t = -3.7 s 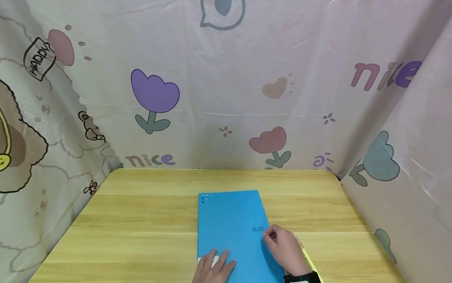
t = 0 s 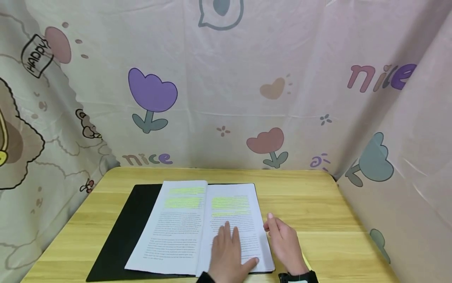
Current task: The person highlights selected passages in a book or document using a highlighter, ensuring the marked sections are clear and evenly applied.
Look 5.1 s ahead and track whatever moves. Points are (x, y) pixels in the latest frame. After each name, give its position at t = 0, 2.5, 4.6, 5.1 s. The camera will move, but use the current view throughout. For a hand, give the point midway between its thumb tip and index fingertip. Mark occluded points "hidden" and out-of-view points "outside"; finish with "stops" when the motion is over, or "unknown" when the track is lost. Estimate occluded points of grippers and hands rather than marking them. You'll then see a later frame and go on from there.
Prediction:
blue folder with printed pages: (196, 230) (195, 230) hidden (187, 231)
left hand: (240, 246) (140, 246) unknown

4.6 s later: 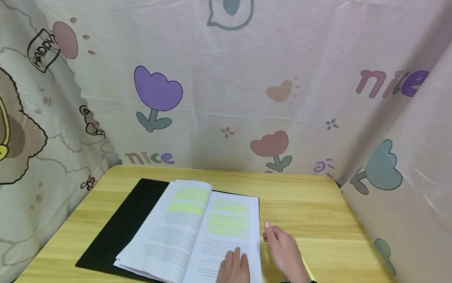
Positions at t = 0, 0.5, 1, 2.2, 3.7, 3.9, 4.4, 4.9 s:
blue folder with printed pages: hidden (188, 233) (187, 233) (195, 232) (202, 232) stops
right hand: (261, 232) (262, 232) (260, 233) (256, 247) (282, 243) (287, 243) (298, 245) (300, 265)

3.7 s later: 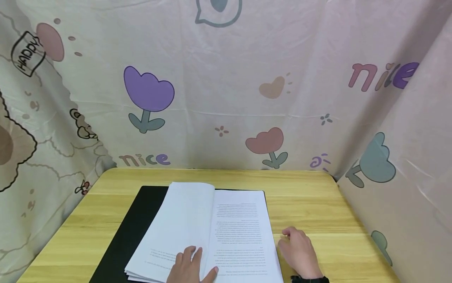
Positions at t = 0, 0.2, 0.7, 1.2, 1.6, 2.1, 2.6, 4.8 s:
yellow highlighter: hidden hidden hidden (305, 267) (289, 261) (253, 268) (240, 275) (285, 232)
clear highlighter cap: hidden hidden hidden (296, 245) (277, 240) (239, 255) (227, 269) hidden
left hand: (204, 264) (204, 264) (204, 264) (205, 266) (205, 266) (215, 262) (229, 274) unknown
right hand: (279, 240) (284, 240) (296, 242) (298, 261) (278, 255) (244, 270) (231, 280) (293, 242)

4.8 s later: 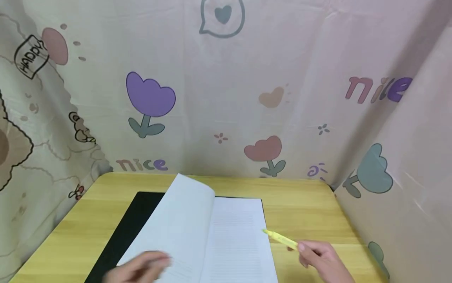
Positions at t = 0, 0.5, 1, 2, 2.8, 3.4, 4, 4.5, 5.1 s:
yellow highlighter: (284, 240) (267, 232) (264, 235) (266, 235) (264, 235) (260, 226) (248, 198) (259, 198) (257, 198)
right hand: (292, 251) (270, 243) (265, 242) (266, 241) (266, 242) (260, 225) (250, 197) (249, 200) (243, 200)

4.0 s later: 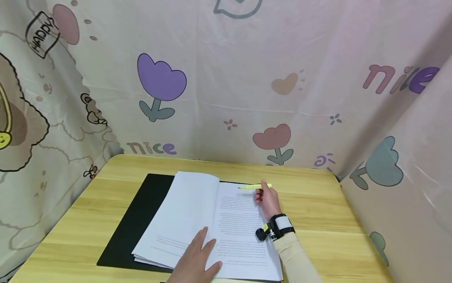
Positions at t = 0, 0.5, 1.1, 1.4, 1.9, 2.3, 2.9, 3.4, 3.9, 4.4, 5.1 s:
yellow highlighter: (255, 186) (265, 186) (263, 186) (265, 187) (262, 188) stops
right hand: (257, 185) (256, 187) (250, 188) (252, 189) (250, 193) stops

